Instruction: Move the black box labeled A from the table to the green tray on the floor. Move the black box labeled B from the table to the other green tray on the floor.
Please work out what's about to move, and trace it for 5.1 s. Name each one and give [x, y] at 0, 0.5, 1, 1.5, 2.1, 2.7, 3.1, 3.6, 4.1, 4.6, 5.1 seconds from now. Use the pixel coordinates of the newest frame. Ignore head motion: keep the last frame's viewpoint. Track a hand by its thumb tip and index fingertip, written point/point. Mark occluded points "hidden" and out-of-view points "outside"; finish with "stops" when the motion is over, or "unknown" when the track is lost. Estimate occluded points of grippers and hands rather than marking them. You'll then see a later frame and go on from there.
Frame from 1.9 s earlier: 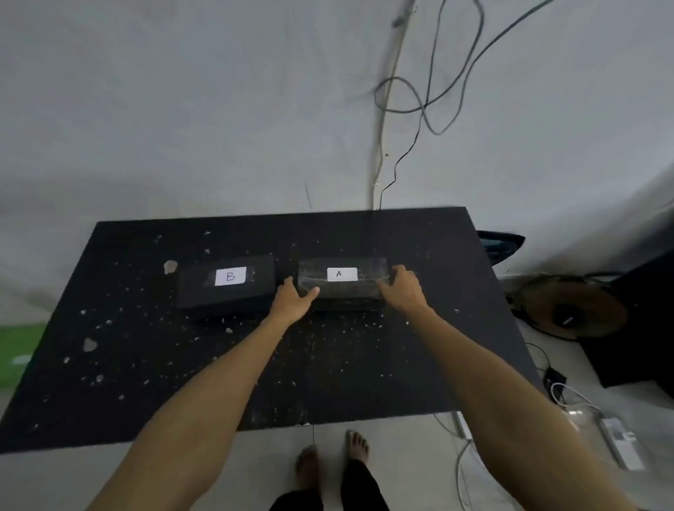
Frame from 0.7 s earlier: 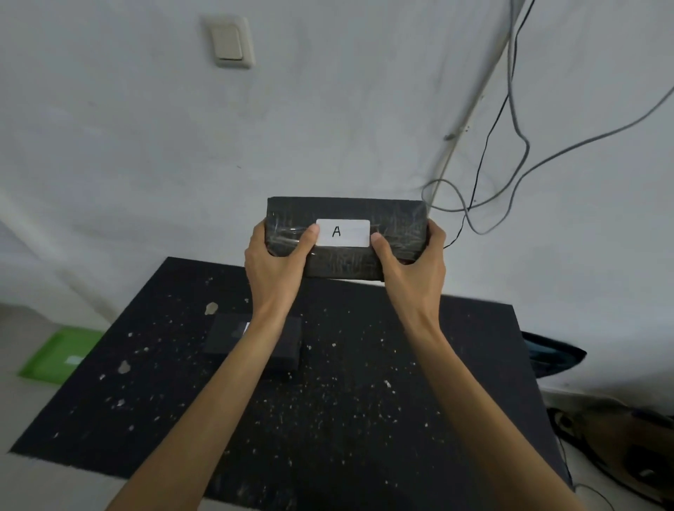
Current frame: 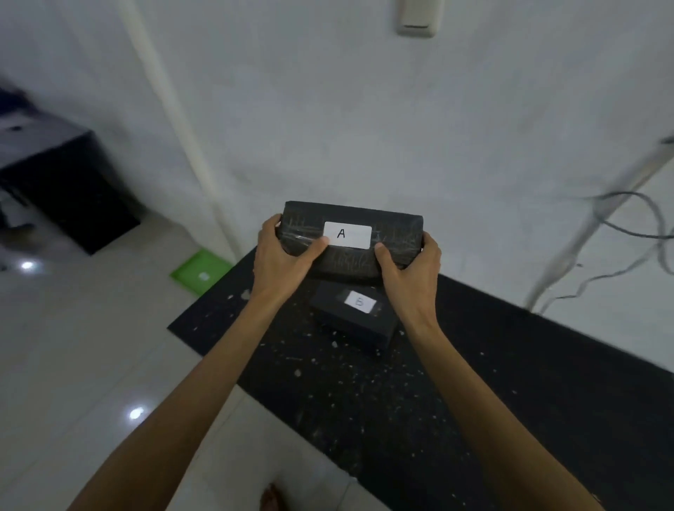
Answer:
black box labeled A: [350, 241] [169, 274] [99, 306] [121, 273] [176, 240] [240, 281] [247, 289] [239, 285] stops
left hand: [327, 238]/[284, 213] [146, 278]/[128, 269] [75, 305]/[56, 291] [105, 273]/[98, 262] [165, 240]/[167, 229] [230, 282]/[232, 273] [235, 290]/[240, 278] [220, 264]/[225, 263] [190, 194]/[203, 193] [179, 237]/[198, 235] [243, 289]/[251, 291]
right hand: [377, 243]/[416, 229] [188, 285]/[225, 246] [106, 311]/[149, 281] [126, 273]/[159, 257] [177, 243]/[201, 239] [243, 286]/[258, 281] [251, 296]/[264, 291] [239, 273]/[247, 276] [205, 210]/[216, 213] [182, 262]/[196, 264] [254, 328]/[265, 330]

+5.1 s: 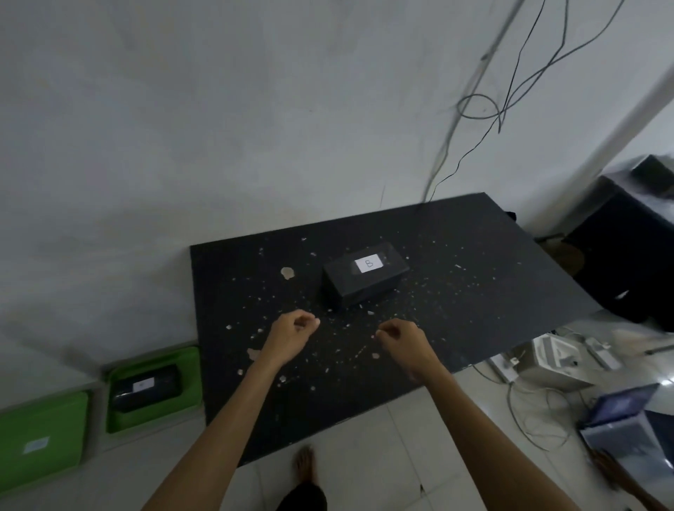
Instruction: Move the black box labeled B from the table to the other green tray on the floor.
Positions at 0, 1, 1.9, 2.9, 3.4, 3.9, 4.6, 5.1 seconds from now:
black box labeled B: [365, 273] [367, 272] [424, 92] [292, 167] [93, 346] outside outside outside
left hand: [318, 321]/[318, 320] [355, 268]/[332, 278] [433, 80]/[355, 76] [259, 171]/[203, 170] [21, 389]/outside outside outside outside
right hand: [377, 333]/[376, 330] [386, 261]/[398, 253] [465, 76]/[482, 58] [336, 149]/[345, 126] [128, 323]/[163, 280] outside/[24, 397] outside outside

